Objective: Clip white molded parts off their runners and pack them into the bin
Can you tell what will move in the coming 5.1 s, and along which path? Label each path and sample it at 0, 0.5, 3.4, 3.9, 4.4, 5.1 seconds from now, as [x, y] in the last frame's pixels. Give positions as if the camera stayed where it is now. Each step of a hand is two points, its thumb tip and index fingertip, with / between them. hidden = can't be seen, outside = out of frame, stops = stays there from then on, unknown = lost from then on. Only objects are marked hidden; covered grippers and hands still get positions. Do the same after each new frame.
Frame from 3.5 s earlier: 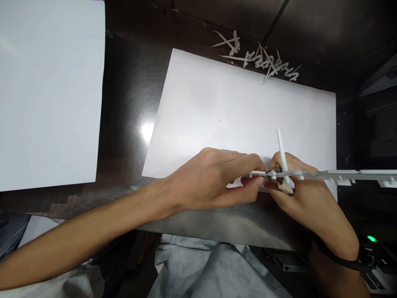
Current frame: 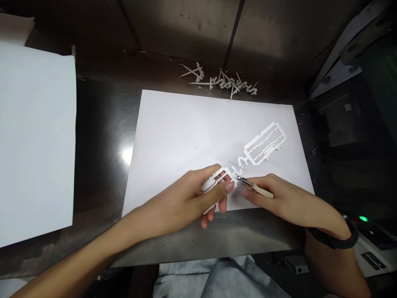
side cutters with cream handles: [249, 187] [253, 188] [267, 146] [271, 153] [276, 161] [316, 153]
white molded plastic frame: [217, 187] [218, 185] [205, 178] [205, 176] [204, 176] [207, 180]
white molded plastic frame: [265, 143] [272, 145] [245, 185] [250, 181] [255, 178] [229, 179]
white zigzag plastic runner: [239, 166] [242, 166] [257, 157] [262, 148] [266, 140] [243, 145]
left hand: [234, 188]/[229, 202] [232, 187]/[232, 198] [219, 164]/[231, 164] [217, 158]/[234, 160] [204, 144]/[233, 157] [227, 167]/[238, 171]

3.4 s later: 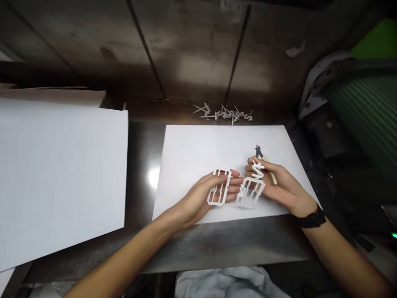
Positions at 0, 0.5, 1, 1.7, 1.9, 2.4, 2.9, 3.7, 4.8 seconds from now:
side cutters with cream handles: [263, 160] [268, 166] [272, 171] [295, 163] [292, 167] [285, 161] [289, 167] [286, 161] [260, 166]
white molded plastic frame: [219, 187] [220, 184] [219, 184] [220, 189] [221, 189] [221, 186] [225, 192] [226, 192] [217, 188]
white molded plastic frame: [251, 192] [254, 189] [258, 186] [238, 187] [236, 187] [233, 180] [240, 187] [242, 197] [235, 192]
white zigzag plastic runner: [257, 169] [260, 162] [263, 156] [245, 161] [247, 163] [247, 156] [253, 164] [242, 164] [238, 164]
left hand: [229, 176]/[238, 175] [227, 171]/[239, 172] [217, 162]/[238, 170] [235, 177]/[244, 181] [233, 177]/[245, 181] [233, 176]/[243, 175] [241, 185]/[249, 183] [241, 185]/[247, 184] [232, 173]/[243, 182]

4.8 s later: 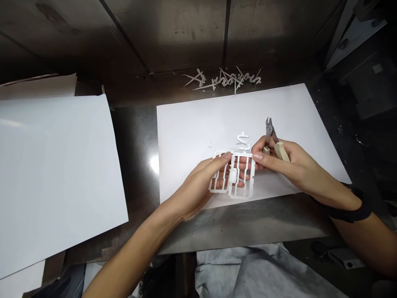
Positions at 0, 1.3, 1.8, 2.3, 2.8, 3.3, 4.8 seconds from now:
side cutters with cream handles: [274, 141] [269, 167] [268, 170] [267, 173] [263, 176] [264, 175] [264, 171]
white molded plastic frame: [219, 173] [207, 157] [213, 160] [215, 160] stops
white molded plastic frame: [242, 175] [220, 160] [227, 165] [228, 168] [226, 169] [226, 167] [227, 166]
white zigzag plastic runner: [243, 142] [244, 139] [248, 146] [249, 153] stops
left hand: [237, 154]/[251, 163] [236, 156]/[229, 154] [239, 164]/[235, 161] [238, 164]/[236, 167] [236, 164]/[234, 170] [235, 163]/[233, 167] [237, 163]/[233, 161]
right hand: [252, 156]/[255, 163] [257, 179]/[269, 184] [255, 187]/[260, 186] [255, 183]/[275, 195] [251, 188]/[268, 198] [248, 183]/[269, 193] [250, 173]/[262, 182]

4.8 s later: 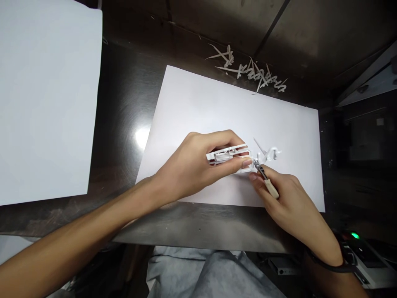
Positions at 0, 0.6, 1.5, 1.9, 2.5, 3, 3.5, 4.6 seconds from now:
side cutters with cream handles: [266, 180] [272, 186] [272, 184] [272, 185] [272, 186] [275, 189] [272, 185] [297, 158]
white molded plastic frame: [226, 152] [223, 166] [226, 168] [226, 171] [230, 162] [231, 162] [232, 159] [227, 166]
white molded plastic frame: [238, 162] [240, 164] [242, 166] [243, 168] [244, 170] [245, 171] [241, 170] [249, 170]
white zigzag plastic runner: [267, 156] [278, 165] [279, 166] [280, 168] [276, 163] [278, 166] [275, 161] [284, 106]
left hand: [252, 163]/[246, 160] [256, 176]/[258, 170] [260, 177]/[259, 173] [261, 180]/[260, 174] [259, 175]/[253, 169] [260, 176]/[254, 170] [260, 173]/[251, 167] [253, 149]/[261, 168]
right hand: [251, 178]/[258, 190] [263, 183]/[272, 190] [258, 183]/[266, 192] [260, 183]/[270, 192] [255, 187]/[267, 197] [258, 189]/[269, 199] [254, 187]/[266, 198] [268, 162]/[268, 174]

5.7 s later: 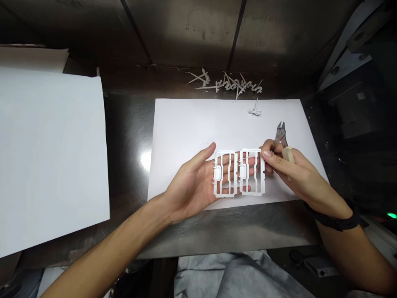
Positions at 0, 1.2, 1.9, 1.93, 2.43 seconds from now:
left hand: [217, 144]/[252, 157] [213, 144]/[246, 152] stops

